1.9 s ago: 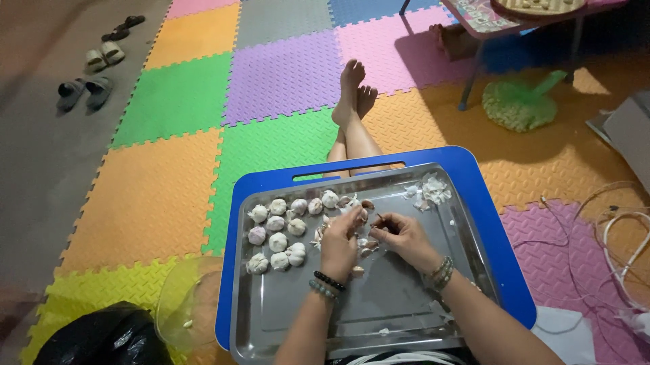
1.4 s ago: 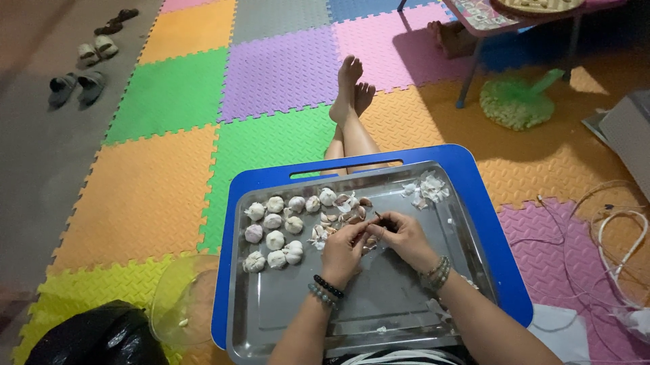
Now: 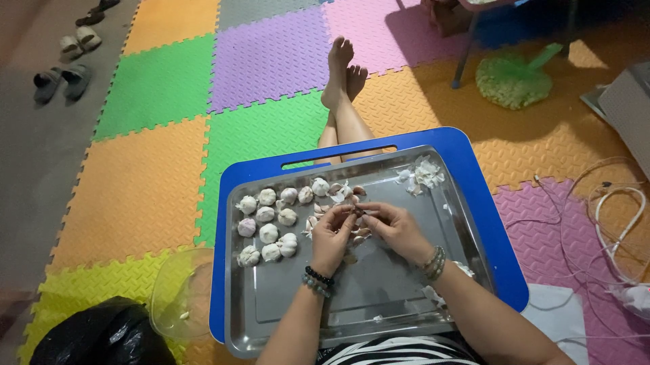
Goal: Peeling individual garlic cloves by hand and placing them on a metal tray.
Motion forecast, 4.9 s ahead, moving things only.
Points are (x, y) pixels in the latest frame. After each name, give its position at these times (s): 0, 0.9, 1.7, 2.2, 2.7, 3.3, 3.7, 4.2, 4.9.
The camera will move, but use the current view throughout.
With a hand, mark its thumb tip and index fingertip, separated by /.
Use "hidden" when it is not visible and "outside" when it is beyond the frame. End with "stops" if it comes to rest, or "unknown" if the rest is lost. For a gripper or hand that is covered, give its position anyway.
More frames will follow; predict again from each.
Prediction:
right hand: (367, 219)/(358, 207) (368, 217)/(358, 207) (366, 220)/(355, 212) (366, 217)/(356, 210) (369, 219)/(360, 213) (368, 219)/(359, 211) (367, 220)/(359, 211) (370, 215)/(361, 207) (375, 209)/(367, 203)

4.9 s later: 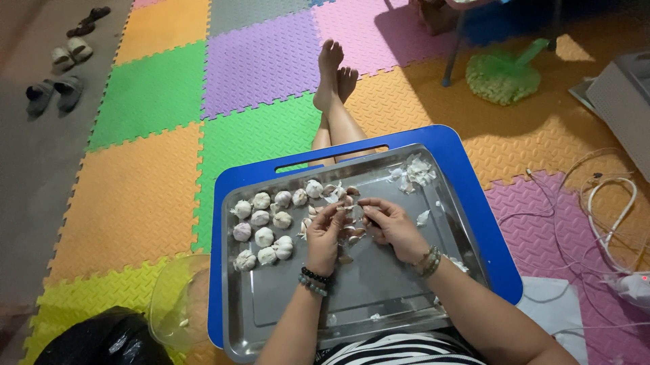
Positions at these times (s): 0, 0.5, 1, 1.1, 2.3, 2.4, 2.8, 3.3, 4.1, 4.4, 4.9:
right hand: (367, 208)/(360, 202) (364, 213)/(358, 200) (361, 219)/(351, 211) (366, 215)/(355, 207) (361, 221)/(352, 211) (362, 221)/(352, 211) (362, 220)/(353, 208) (361, 218)/(351, 212) (370, 215)/(362, 206) (364, 213)/(358, 207) (359, 218)/(352, 209)

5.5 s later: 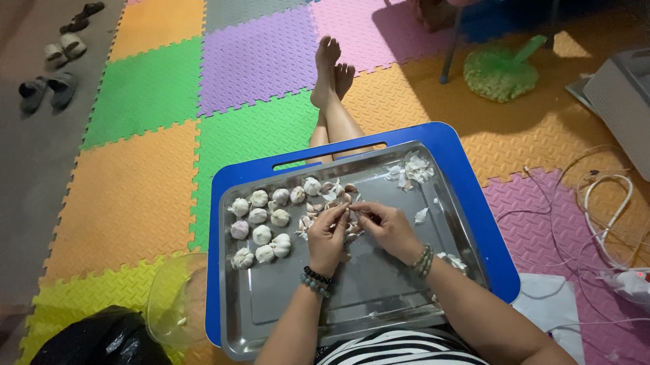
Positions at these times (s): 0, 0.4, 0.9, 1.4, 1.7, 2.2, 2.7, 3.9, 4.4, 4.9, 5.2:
right hand: (361, 218)/(352, 209) (364, 209)/(355, 204) (367, 207)/(360, 201) (356, 216)/(348, 207) (357, 216)/(349, 208) (357, 214)/(349, 207) (361, 212)/(351, 205) (356, 218)/(348, 207) (359, 213)/(349, 206) (363, 209)/(353, 202) (359, 215)/(347, 205)

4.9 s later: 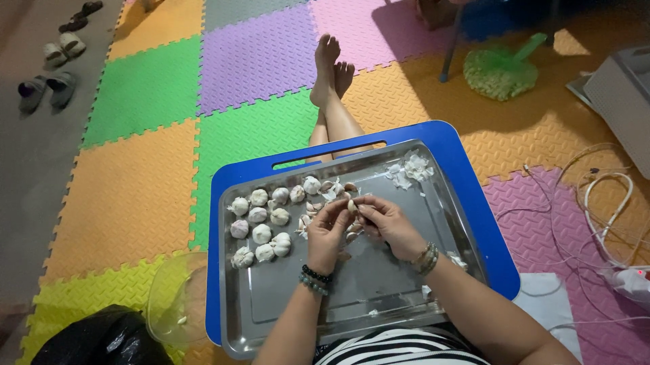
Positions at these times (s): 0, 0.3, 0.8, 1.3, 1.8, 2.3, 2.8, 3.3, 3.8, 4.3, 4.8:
small garlic clove: (351, 206) (347, 206) (346, 208) (347, 209) (348, 209) (340, 205) (346, 206) (349, 208) (336, 204) (340, 208) (344, 209)
left hand: (346, 211)/(345, 202) (349, 211)/(345, 202) (349, 213)/(343, 203) (349, 214)/(345, 205) (352, 214)/(344, 207) (343, 207)/(340, 201) (346, 210)/(344, 200) (349, 212)/(346, 201) (335, 206)/(334, 198) (344, 209)/(331, 194) (348, 214)/(333, 192)

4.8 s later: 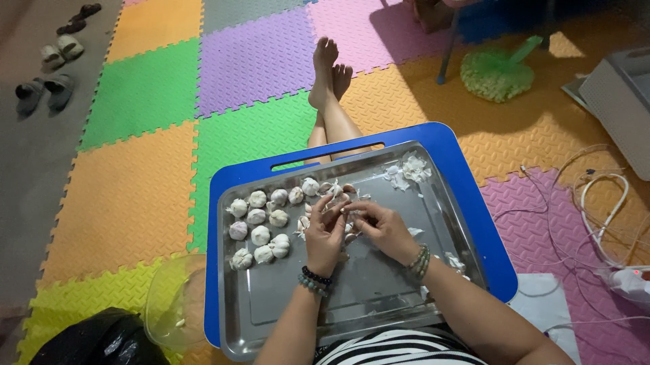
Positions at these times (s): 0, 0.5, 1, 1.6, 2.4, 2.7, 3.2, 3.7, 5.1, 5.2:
left hand: (346, 215)/(331, 193) (346, 215)/(331, 194) (346, 216)/(329, 192) (339, 210)/(328, 195) (341, 211)/(339, 206) (344, 212)/(343, 206) (331, 208)/(338, 202) (335, 207)/(341, 204) (344, 211)/(345, 205) (344, 211)/(345, 205)
right hand: (358, 220)/(348, 208) (356, 219)/(345, 206) (358, 218)/(347, 207) (362, 208)/(353, 199) (358, 212)/(348, 206) (359, 208)/(350, 204) (362, 206)/(355, 197) (360, 210)/(352, 200) (355, 213)/(347, 204) (356, 214)/(347, 205)

